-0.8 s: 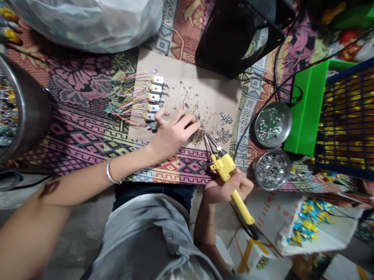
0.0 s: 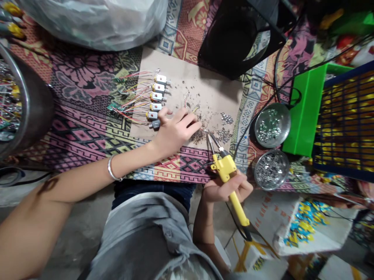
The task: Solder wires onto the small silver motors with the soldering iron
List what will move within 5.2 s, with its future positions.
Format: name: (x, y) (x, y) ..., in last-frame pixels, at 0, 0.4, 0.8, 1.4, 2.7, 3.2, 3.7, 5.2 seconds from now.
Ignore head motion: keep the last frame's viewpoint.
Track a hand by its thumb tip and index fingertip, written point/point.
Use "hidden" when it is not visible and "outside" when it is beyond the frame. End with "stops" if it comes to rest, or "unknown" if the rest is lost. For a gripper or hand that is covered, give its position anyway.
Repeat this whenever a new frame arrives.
yellow soldering iron: (227, 170) (227, 169) (231, 171) (231, 175) (230, 171) (229, 169) (229, 169) (190, 156)
small silver motor with wires: (155, 124) (155, 124) (155, 124) hidden (138, 136) outside (11, 88) hidden
left hand: (192, 125)/(201, 127) (193, 125)/(198, 129) (192, 124)/(195, 130) (180, 133)/(185, 128) (103, 147)/(111, 149) unknown
right hand: (240, 177)/(232, 181) (241, 177)/(232, 181) (246, 180)/(236, 183) (248, 183)/(235, 182) (243, 180)/(236, 181) (242, 177)/(236, 179) (243, 178)/(237, 177) (199, 163)/(199, 155)

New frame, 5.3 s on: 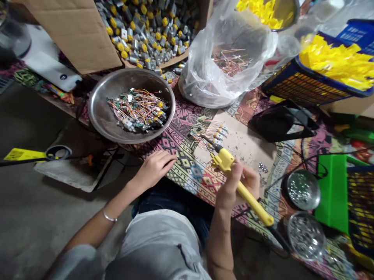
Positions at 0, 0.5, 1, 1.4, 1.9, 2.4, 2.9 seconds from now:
yellow soldering iron: (227, 163) (209, 149) (211, 147) (214, 141) (213, 137) (216, 136) (212, 133)
right hand: (238, 169)/(238, 170) (213, 152)/(213, 152) (217, 149)/(216, 152) (223, 139)/(222, 148) (222, 134)/(221, 142) (227, 132)/(226, 141) (217, 130)/(220, 135)

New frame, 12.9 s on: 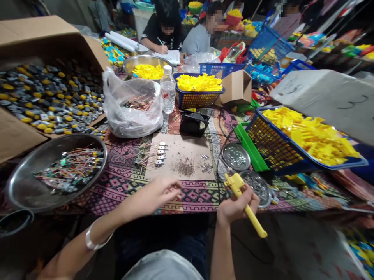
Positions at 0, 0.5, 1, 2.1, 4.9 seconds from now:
yellow soldering iron: (237, 185) (255, 187) (246, 185) (226, 179) (220, 179)
left hand: (180, 188)/(183, 189) (200, 156)/(202, 157) (196, 158)/(195, 158) (187, 163)/(189, 163) (132, 198)/(144, 195)
right hand: (251, 189)/(245, 190) (271, 194)/(265, 195) (261, 189)/(254, 189) (240, 182)/(236, 183) (230, 182)/(227, 181)

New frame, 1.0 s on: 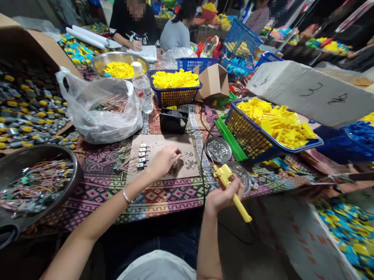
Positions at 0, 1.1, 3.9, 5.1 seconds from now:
yellow soldering iron: (226, 177) (208, 173) (203, 174) (200, 175)
left hand: (179, 156)/(179, 156) (169, 163)/(172, 162) (110, 208)/(123, 203) (124, 182)/(131, 178)
right hand: (238, 178)/(233, 180) (219, 175)/(217, 176) (211, 176)/(210, 175) (210, 177)/(209, 178)

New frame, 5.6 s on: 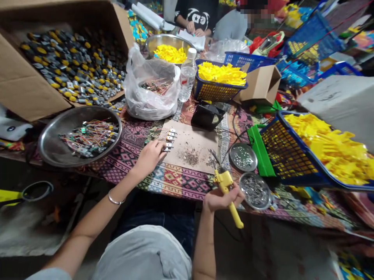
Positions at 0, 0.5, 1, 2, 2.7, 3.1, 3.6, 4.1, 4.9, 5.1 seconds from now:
yellow soldering iron: (226, 183) (227, 185) (228, 184) (228, 183) (226, 180) (225, 180) (221, 179) (213, 172) (215, 174) (215, 174)
small silver motor with wires: (167, 149) (166, 150) (124, 140) (171, 149) (171, 150) (171, 149) (172, 145) stops
left hand: (165, 153)/(165, 149) (165, 151)/(166, 148) (129, 140)/(130, 137) (159, 158)/(160, 157) (160, 158)/(162, 158) (163, 160)/(165, 160) (168, 159)/(171, 160) (181, 156)/(181, 158) stops
right hand: (236, 190)/(232, 190) (237, 191)/(233, 190) (238, 189)/(234, 192) (239, 189)/(235, 189) (237, 185)/(233, 186) (236, 184)/(233, 184) (233, 182)/(228, 191) (223, 172)/(222, 183) (225, 172)/(223, 179) (224, 172)/(223, 180)

